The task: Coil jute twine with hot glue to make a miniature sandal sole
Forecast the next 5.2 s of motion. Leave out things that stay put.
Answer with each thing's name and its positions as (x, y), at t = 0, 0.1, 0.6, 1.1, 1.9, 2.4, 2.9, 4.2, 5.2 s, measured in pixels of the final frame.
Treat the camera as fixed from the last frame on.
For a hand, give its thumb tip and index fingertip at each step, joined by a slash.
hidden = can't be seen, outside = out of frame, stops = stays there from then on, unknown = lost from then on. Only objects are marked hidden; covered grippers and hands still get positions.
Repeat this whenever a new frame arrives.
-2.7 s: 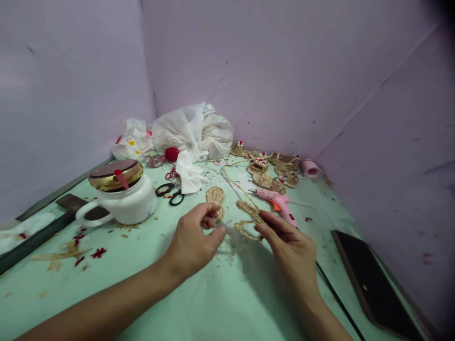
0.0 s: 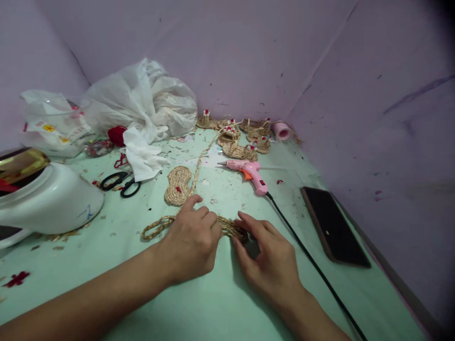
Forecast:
partly coiled jute sole with trailing twine: (229, 228) (230, 227) (230, 227) (228, 227) (231, 229) (231, 226) (230, 226) (235, 232) (212, 229)
left hand: (217, 233)/(214, 238) (219, 230)/(214, 238) (223, 228)/(221, 224) (223, 229)/(220, 227) (225, 228)/(224, 230) (224, 228)/(225, 229) (223, 229)/(225, 228) (227, 234)/(230, 229) (224, 239)/(220, 238)
right hand: (239, 238)/(238, 214) (239, 237)/(238, 213) (238, 236)/(233, 216) (232, 231)/(228, 228) (231, 229)/(229, 230) (231, 230)/(228, 230) (230, 230)/(228, 231) (238, 238)/(235, 220) (245, 210)/(248, 205)

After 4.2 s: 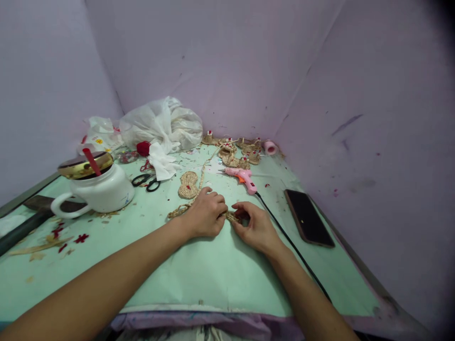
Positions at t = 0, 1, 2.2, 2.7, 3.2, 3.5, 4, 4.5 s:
partly coiled jute sole with trailing twine: (232, 217) (215, 208) (198, 210) stops
pink hot glue gun: (242, 177) (242, 177) (247, 208) (245, 214) (245, 215) (244, 216) (247, 213) (250, 210)
left hand: (225, 218)/(228, 216) (224, 211)/(221, 217) (200, 214)/(194, 227) (202, 215)/(194, 228) (202, 215)/(193, 228) stops
right hand: (234, 221)/(232, 209) (238, 197)/(241, 197) (251, 225)/(244, 216) (247, 231)/(242, 222) (247, 232)/(242, 224) (247, 232)/(243, 227) (249, 231)/(245, 224) (251, 228)/(248, 223)

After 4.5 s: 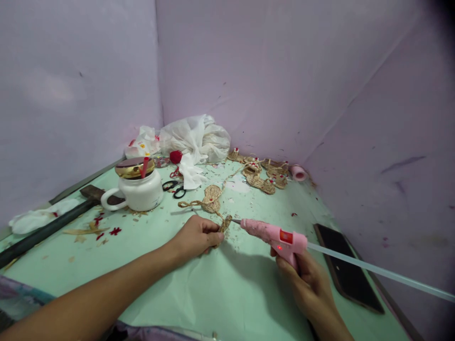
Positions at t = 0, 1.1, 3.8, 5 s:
partly coiled jute sole with trailing twine: (224, 226) (220, 226) (212, 229) (202, 252)
pink hot glue gun: (279, 239) (282, 239) (270, 210) (270, 210)
left hand: (226, 236)/(215, 245) (218, 236)/(214, 241) (212, 236)/(208, 252) (208, 248)/(205, 258)
right hand: (277, 259)/(272, 252) (280, 258)/(275, 249) (354, 81)/(328, 102) (234, 225)/(232, 227)

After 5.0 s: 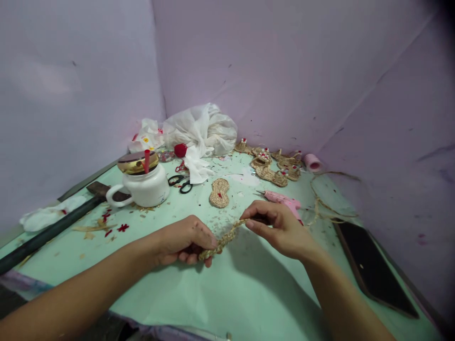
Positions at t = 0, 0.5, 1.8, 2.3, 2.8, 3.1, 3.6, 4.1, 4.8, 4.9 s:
partly coiled jute sole with trailing twine: (212, 250) (211, 249) (223, 242) (226, 246) (223, 243) (221, 248) (226, 248) (226, 245) (219, 229) (220, 228)
left hand: (218, 247)/(215, 256) (217, 245)/(214, 255) (213, 250)/(224, 251) (214, 253)/(227, 249) (214, 248)/(220, 246) (207, 249)/(220, 235) (216, 250)/(217, 254) (215, 249)/(213, 254) (210, 229)/(217, 226) (211, 230)/(218, 227)
right hand: (245, 222)/(243, 223) (243, 229)/(249, 233) (244, 229)/(246, 230) (240, 234)/(243, 239) (231, 248)/(227, 238) (229, 254)/(225, 247) (228, 253)/(224, 250) (227, 251)/(222, 249) (296, 220)/(304, 232) (291, 226)/(303, 234)

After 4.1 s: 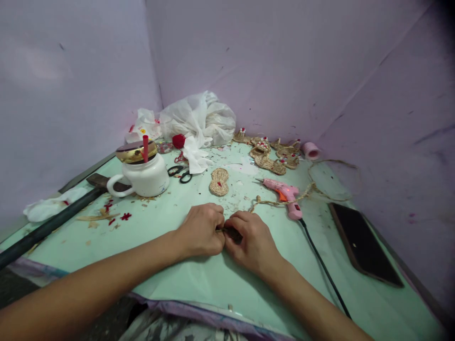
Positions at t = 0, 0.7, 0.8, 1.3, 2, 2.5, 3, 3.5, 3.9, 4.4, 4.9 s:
partly coiled jute sole with trailing twine: (227, 230) (220, 214) (221, 213) (205, 197) (215, 200) (218, 205) (218, 205) (219, 206) (219, 209) (221, 213) (222, 217)
pink hot glue gun: (286, 194) (286, 194) (287, 192) (288, 189) (378, 178) (290, 215) (280, 217) stops
left hand: (216, 234)/(215, 238) (211, 215)/(217, 211) (212, 216)/(219, 212) (202, 198)/(203, 196) (206, 202)/(214, 196) (207, 200)/(217, 196) (207, 200)/(217, 196) (208, 201)/(218, 197) (208, 203)/(220, 198) (208, 208)/(223, 201) (210, 209)/(228, 203)
right hand: (227, 236)/(223, 234) (294, 205)/(301, 216) (289, 211)/(300, 218) (287, 189)/(288, 195) (367, 207)/(369, 223) (287, 236)/(279, 225) (279, 236)/(272, 230) (280, 234)/(276, 232) stops

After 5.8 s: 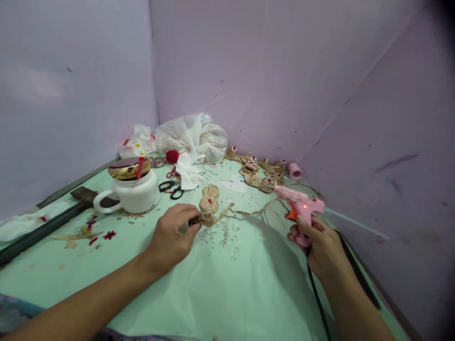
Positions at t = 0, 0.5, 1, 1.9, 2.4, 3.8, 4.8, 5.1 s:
partly coiled jute sole with trailing twine: (203, 220) (209, 188) (225, 210) (213, 239) (215, 240) (212, 245) stops
pink hot glue gun: (301, 207) (287, 230) (265, 188) (267, 198) stops
left hand: (198, 221)/(203, 215) (208, 195)/(208, 189) (215, 210)/(224, 202) (201, 231)/(215, 230) (202, 235)/(214, 238) (203, 237)/(208, 241) stops
right hand: (293, 215)/(296, 221) (288, 238)/(291, 247) (263, 189)/(263, 188) (227, 235)/(232, 241) (226, 230)/(235, 238) (231, 248)/(244, 264) (230, 264)/(234, 268) (230, 263)/(229, 265)

